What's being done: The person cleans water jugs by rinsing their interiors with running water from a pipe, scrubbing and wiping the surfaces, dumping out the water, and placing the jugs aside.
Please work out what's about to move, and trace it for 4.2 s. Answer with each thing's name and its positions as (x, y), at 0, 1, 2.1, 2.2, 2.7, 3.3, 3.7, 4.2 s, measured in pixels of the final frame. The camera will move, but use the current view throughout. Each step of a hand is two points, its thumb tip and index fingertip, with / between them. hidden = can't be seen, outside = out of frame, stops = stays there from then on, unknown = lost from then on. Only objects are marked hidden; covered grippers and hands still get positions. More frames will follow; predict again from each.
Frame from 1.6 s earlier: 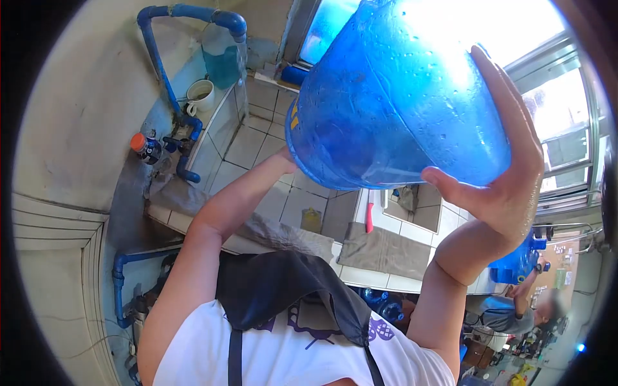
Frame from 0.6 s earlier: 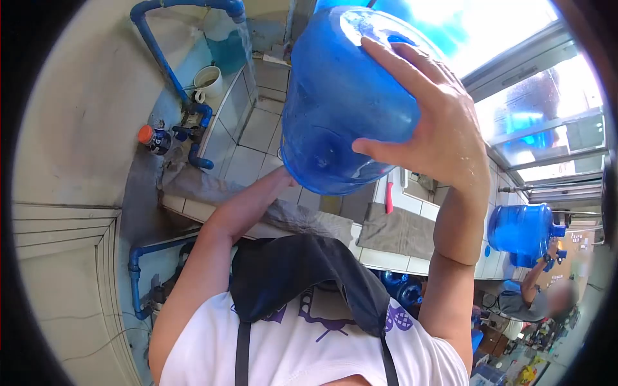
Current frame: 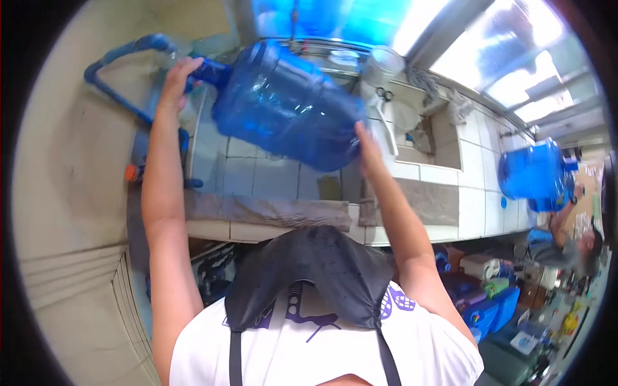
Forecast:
blue water jug with yellow lettering: (285, 106) (253, 119) (245, 109) (245, 108) (244, 109) (239, 109) stops
left hand: (196, 58)/(198, 58) (229, 82)/(227, 74) (219, 80)/(207, 75) stops
right hand: (359, 124)/(353, 125) (318, 190)/(324, 187) (316, 199)/(321, 194) (316, 199)/(321, 193) (318, 200)/(325, 194) stops

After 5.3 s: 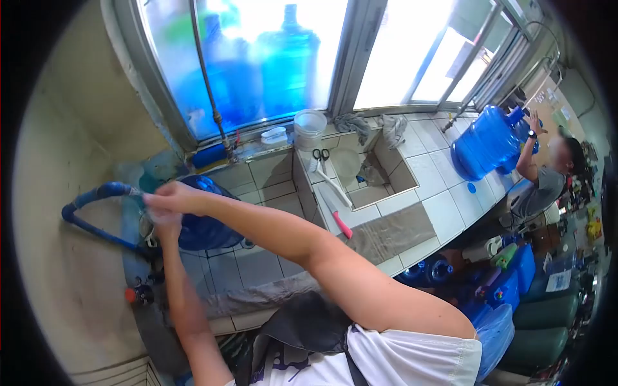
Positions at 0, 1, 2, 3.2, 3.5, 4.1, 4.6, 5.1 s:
blue water jug with yellow lettering: (205, 217) (235, 228) (263, 196) (238, 203) (232, 199) (249, 193) (224, 196) (328, 182)
left hand: (175, 203)/(164, 199) (139, 220)/(144, 228) (185, 253)/(195, 247) unknown
right hand: (146, 196)/(159, 213) (299, 195)/(281, 205) (290, 205)/(303, 143) (247, 274)/(179, 223) (238, 298)/(159, 245) (232, 283)/(167, 239) (253, 311)/(202, 285) (384, 269)/(419, 247)

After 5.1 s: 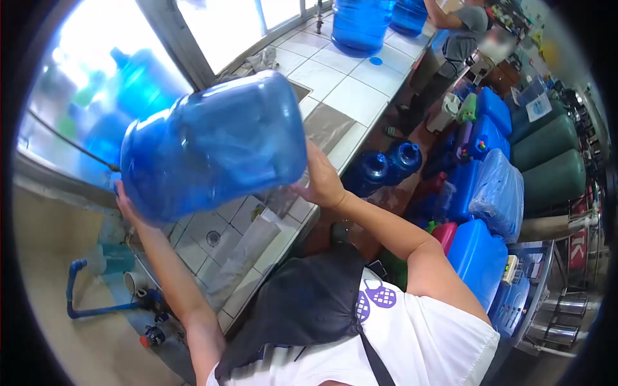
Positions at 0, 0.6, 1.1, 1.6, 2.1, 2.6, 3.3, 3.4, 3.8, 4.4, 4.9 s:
blue water jug with yellow lettering: (214, 147) (316, 50) (303, 60) (325, 57) (327, 57) (319, 54) stops
dark blue water jug: (368, 172) (368, 172) (368, 172) (374, 163) (371, 179) (409, 179) (434, 127) (398, 126) (184, 192) (173, 246) (164, 248)
knife with pink handle: (248, 168) (248, 168) (248, 168) (248, 168) (248, 168) (248, 168) (248, 168) (248, 168) (248, 168) (248, 168) (232, 161)
blue plastic neck seal: hidden (379, 160) (379, 160) (381, 158) (377, 182) (415, 172) (524, 129) (533, 119) (206, 95) (142, 241) (132, 246)
left hand: (122, 180)/(126, 170) outside outside outside outside outside (213, 70)/(199, 63) (179, 123)/(169, 121) (142, 233)/(142, 235) (141, 240)/(137, 235) (134, 237)/(128, 238)
right hand: (290, 184)/(300, 141) (391, 193)/(396, 179) (386, 206)/(392, 205) (373, 167)/(379, 154) (377, 185)/(375, 180) (416, 172)/(420, 163) (523, 113)/(532, 89) (551, 115)/(551, 83) (170, 91)/(180, 73) (173, 227)/(167, 217) (238, 168)/(237, 161)

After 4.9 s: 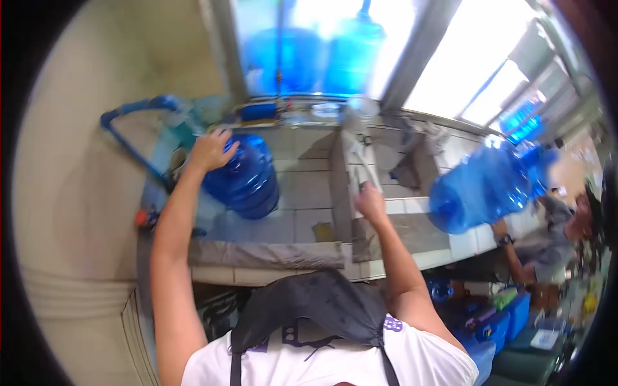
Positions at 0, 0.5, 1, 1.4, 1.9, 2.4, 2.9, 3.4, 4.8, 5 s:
dark blue water jug: (241, 176) (232, 174) (238, 172) (238, 176) (233, 182) (243, 177) (244, 180) (237, 189) (237, 196) (236, 196)
knife with pink handle: (363, 186) (245, 167) (227, 163) (228, 160) (239, 178) (236, 180) (240, 168) (253, 186) (233, 168) (221, 173)
blue plastic neck seal: (224, 147) (214, 147) (212, 145) (215, 148) (211, 152) (219, 147) (223, 145) (221, 157) (231, 163) (226, 163)
left hand: (236, 144)/(228, 137) (209, 130)/(201, 140) (203, 127)/(200, 138) (211, 135)/(206, 142) (208, 131)/(206, 139) (213, 126)/(208, 142) (217, 131)/(210, 140) (222, 139)/(212, 145) (241, 180)/(219, 166) (241, 181)/(221, 166)
right hand: (360, 194)/(363, 188) (242, 171)/(241, 154) (225, 168)/(222, 152) (225, 159)/(222, 150) (231, 175)/(225, 154) (229, 175)/(227, 152) (232, 159)/(229, 144) (243, 182)/(237, 157) (230, 184)/(241, 169) (230, 175)/(236, 171)

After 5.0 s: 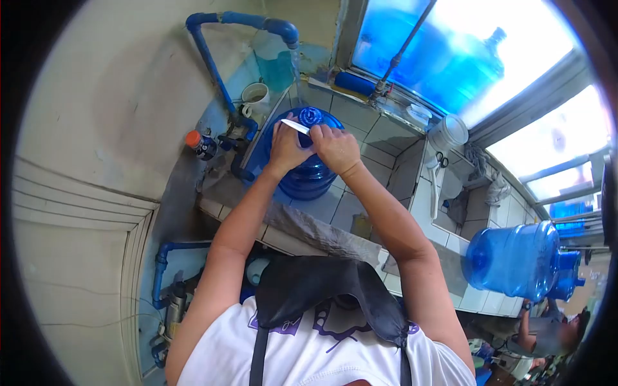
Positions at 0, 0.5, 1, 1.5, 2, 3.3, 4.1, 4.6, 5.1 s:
dark blue water jug: (304, 157) (308, 155) (310, 156) (313, 156) (311, 152) (315, 160) (315, 159) (343, 157) (345, 162)
knife with pink handle: (305, 130) (329, 126) (342, 116) (339, 107) (284, 88) (336, 127) (355, 150) (375, 167) (377, 170)
blue plastic neck seal: (309, 121) (314, 121) (315, 120) (315, 120) (287, 108) (317, 109) (338, 82) (220, 246) (229, 316)
left hand: (316, 145)/(301, 121) (319, 143)/(308, 112) (320, 148)/(312, 113) (320, 145)/(311, 112) (314, 134)/(298, 103) (310, 104)/(305, 90) (331, 81)/(325, 64) (221, 247)/(219, 248) (234, 316)/(221, 320)
right hand: (312, 135)/(320, 135) (328, 131)/(335, 129) (313, 141)/(338, 117) (332, 118)/(342, 119) (293, 97)/(293, 90) (299, 143)/(317, 131) (314, 138)/(332, 127) (354, 134)/(374, 119) (356, 135)/(372, 124)

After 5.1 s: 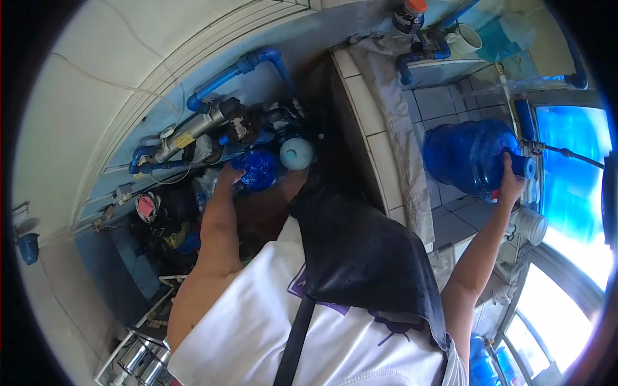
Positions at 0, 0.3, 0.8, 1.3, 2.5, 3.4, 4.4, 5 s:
dark blue water jug: (473, 157) (473, 159) (465, 117) (485, 135) (490, 132) (501, 140) (481, 125) (483, 124)
knife with pink handle: (496, 194) (495, 195) (485, 144) (492, 208) (470, 250) stops
left hand: (244, 170)/(228, 163) (248, 171)/(233, 166) (380, 93)/(379, 83) (525, 114)/(518, 106) (542, 118)/(524, 103) (555, 132)/(545, 115) (515, 92)/(519, 83) (522, 101)/(523, 84)
right hand: (505, 155)/(514, 160) (506, 155)/(514, 161) (480, 102)/(493, 101) (489, 205)/(504, 198) (478, 100)/(498, 87) (489, 108)/(507, 109) (443, 202)/(446, 201) (427, 198)/(429, 203)

